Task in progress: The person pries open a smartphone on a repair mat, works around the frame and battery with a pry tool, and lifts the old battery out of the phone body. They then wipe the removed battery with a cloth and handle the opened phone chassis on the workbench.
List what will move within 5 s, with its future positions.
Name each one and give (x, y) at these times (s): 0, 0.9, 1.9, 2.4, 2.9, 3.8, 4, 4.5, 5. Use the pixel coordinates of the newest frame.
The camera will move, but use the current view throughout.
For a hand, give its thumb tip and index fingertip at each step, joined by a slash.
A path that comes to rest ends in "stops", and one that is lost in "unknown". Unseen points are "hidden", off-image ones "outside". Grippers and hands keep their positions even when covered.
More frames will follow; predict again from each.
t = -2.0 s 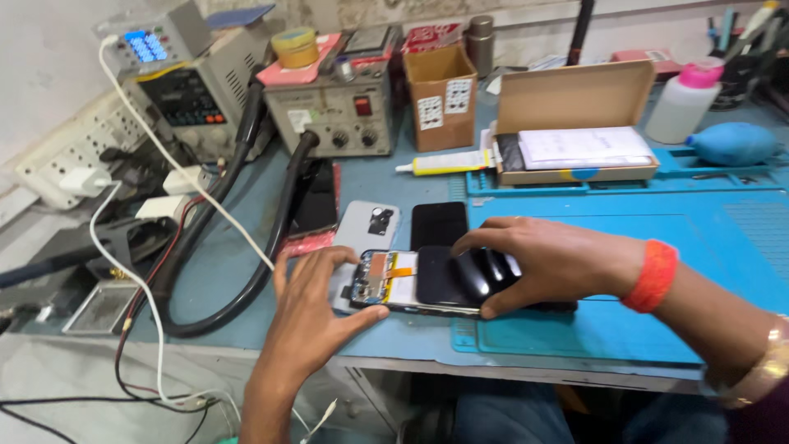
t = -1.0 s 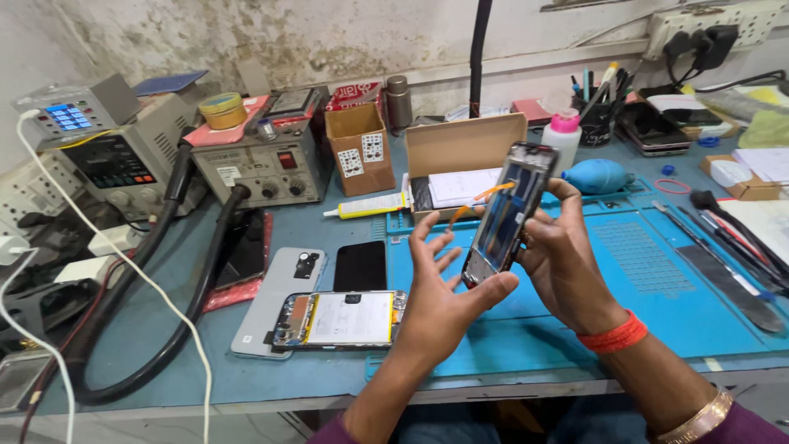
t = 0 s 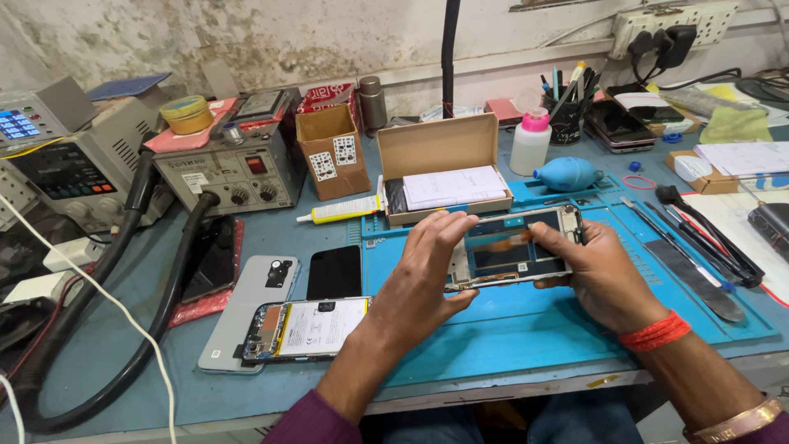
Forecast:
phone display assembly with orange flex cable: (513, 248) (515, 248) (516, 252) (518, 252) (515, 251) (497, 243) (506, 248) (512, 248) (508, 254)
left hand: (476, 298)/(473, 218) (475, 301)/(444, 210) (470, 301)/(448, 213) (473, 303)/(452, 215) (469, 300)/(452, 217) (461, 290)/(435, 209) (464, 296)/(446, 215) (462, 292)/(441, 210) (474, 301)/(427, 209)
right hand: (540, 226)/(529, 233) (543, 228)/(537, 233) (539, 242)/(538, 232) (539, 242)/(542, 230) (542, 244)/(540, 224) (532, 265)/(545, 201) (540, 291)/(561, 203) (545, 294)/(579, 199) (551, 291)/(559, 212)

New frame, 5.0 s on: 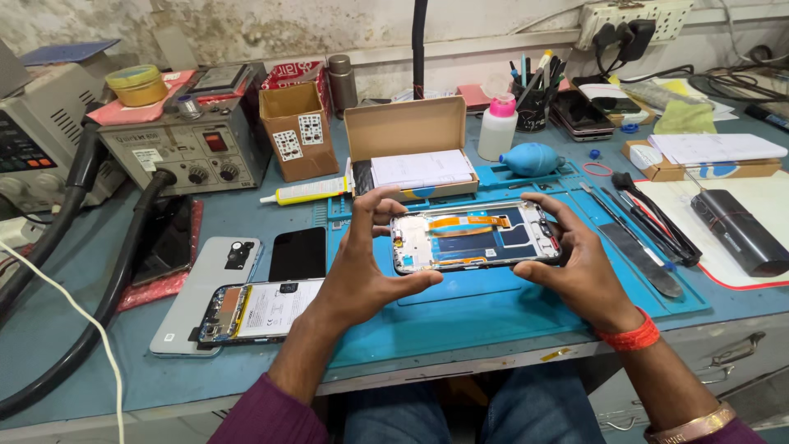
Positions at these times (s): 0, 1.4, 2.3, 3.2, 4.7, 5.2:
phone display assembly with orange flex cable: (473, 237) (437, 177) (410, 167) stops
opened phone body with white battery: (270, 311) (270, 311) (287, 309) (471, 252) (470, 243) (464, 276)
left hand: (440, 282)/(395, 191) (413, 216)/(378, 160) (287, 347)/(303, 266) (462, 288)/(474, 219) (432, 224)/(436, 206) (436, 206)/(486, 229)
right hand: (513, 272)/(522, 197) (506, 253)/(526, 191) (501, 251)/(499, 217) (509, 255)/(499, 219) (526, 242)/(527, 210) (493, 222)/(488, 182)

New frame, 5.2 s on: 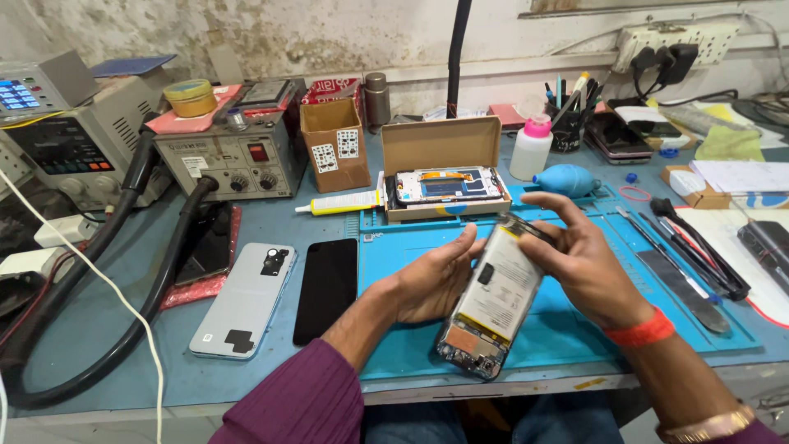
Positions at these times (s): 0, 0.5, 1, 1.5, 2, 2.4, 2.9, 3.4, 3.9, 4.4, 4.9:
opened phone body with white battery: (496, 296) (468, 254) (466, 257) (464, 263) (466, 265) stops
left hand: (468, 223)/(517, 248) (453, 214)/(470, 191) (452, 230)/(466, 182) (451, 241)/(464, 182) (456, 250)/(464, 184) (463, 256)/(469, 183) (469, 253)/(472, 181) (461, 252)/(466, 182) (462, 257)/(471, 184) stops
right hand: (525, 242)/(520, 201) (499, 211)/(518, 174) (479, 257)/(470, 244) (472, 262)/(466, 257) (474, 265)/(470, 253) (473, 261)/(483, 262) (483, 266)/(490, 271) (475, 261)/(473, 260) (479, 266)/(478, 266) (481, 254)/(474, 246) (477, 261)/(487, 264)

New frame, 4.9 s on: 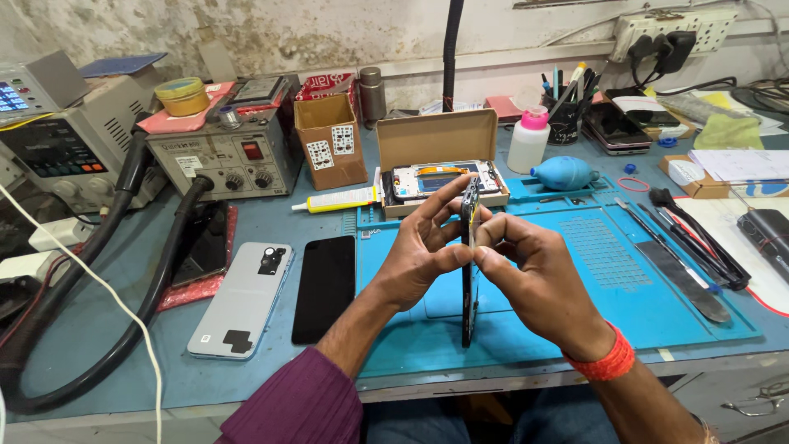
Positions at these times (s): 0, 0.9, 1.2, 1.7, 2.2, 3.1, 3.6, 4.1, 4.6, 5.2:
opened phone body with white battery: (470, 260) (459, 244) (461, 245) stops
left hand: (465, 254)/(469, 177) (448, 230)/(449, 162) (451, 235)/(454, 163) (461, 239)/(455, 162) (452, 227)/(455, 162) (457, 226)/(459, 161) (460, 230)/(462, 161) (459, 227)/(460, 160) (459, 233)/(462, 161) (463, 242)/(465, 161)
right hand: (475, 255)/(485, 259) (478, 238)/(472, 230) (469, 229)/(466, 228) (469, 234)/(476, 235) (470, 271)/(471, 257) (474, 264)/(474, 253) (477, 262)/(476, 267) (478, 270)/(475, 263) (473, 267)/(471, 270) (478, 273)/(474, 278)

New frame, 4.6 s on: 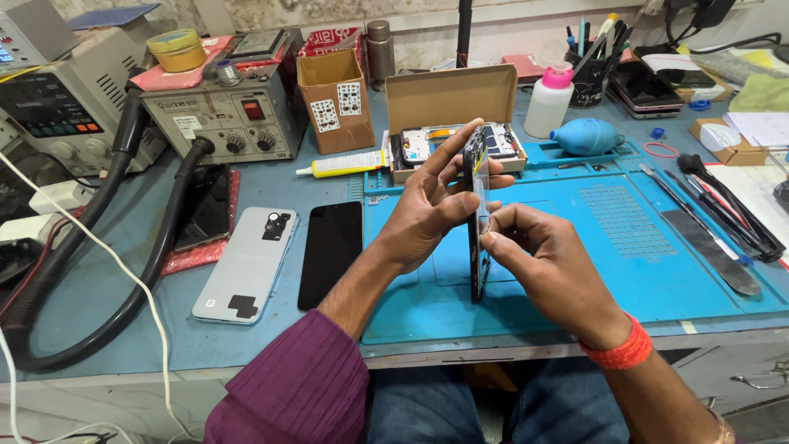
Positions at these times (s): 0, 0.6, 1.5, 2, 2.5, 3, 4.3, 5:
opened phone body with white battery: (478, 213) (480, 216) (480, 216) (481, 216) (483, 214) (484, 214) (478, 200) (485, 195)
left hand: (474, 201)/(478, 124) (477, 210)/(481, 124) (476, 205)/(480, 122) (486, 211)/(480, 123) (486, 208)/(481, 121) (489, 211)/(483, 121) (471, 173)/(477, 152) (449, 161)/(475, 159)
right hand: (485, 238)/(483, 241) (491, 245)/(486, 249) (488, 250)/(490, 246) (488, 254)/(491, 262) (494, 260)/(494, 252) (491, 261)/(493, 260) (510, 232)/(505, 213) (520, 221)/(522, 200)

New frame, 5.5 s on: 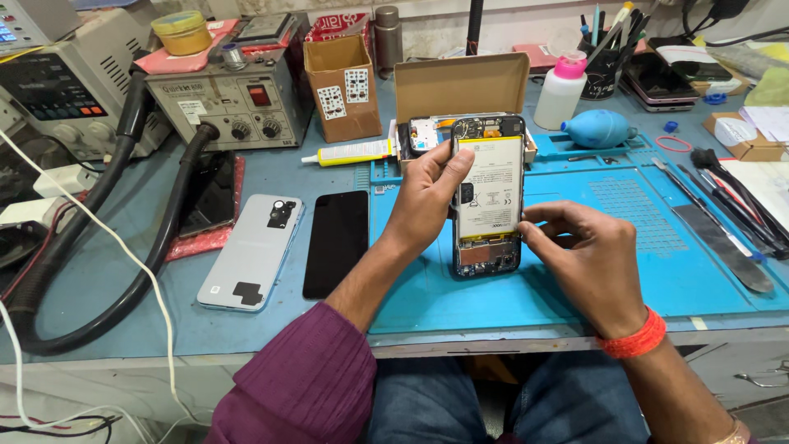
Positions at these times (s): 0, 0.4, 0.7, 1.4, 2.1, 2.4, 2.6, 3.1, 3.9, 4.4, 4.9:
opened phone body with white battery: (488, 195) (487, 196) (488, 196) (487, 196) (489, 199) (495, 204) (498, 205) (500, 206) (502, 208) (500, 208) (496, 216)
left hand: (467, 151)/(488, 150) (470, 154)/(491, 146) (472, 156)/(491, 146) (475, 158)/(494, 148) (478, 155)/(499, 151) (489, 170)/(492, 116) (497, 179)/(496, 109) (497, 183)/(499, 113) (505, 189)/(502, 115) (503, 190)/(500, 118) (495, 200)/(493, 126)
right hand: (525, 228)/(528, 212) (520, 227)/(525, 217) (520, 225)/(522, 216) (521, 223)/(523, 213) (520, 230)/(520, 219) (517, 232)/(519, 222) (514, 233)/(527, 230) (524, 231)/(531, 230) (517, 232)/(528, 230) (523, 231)/(525, 222) (512, 229)/(525, 233)

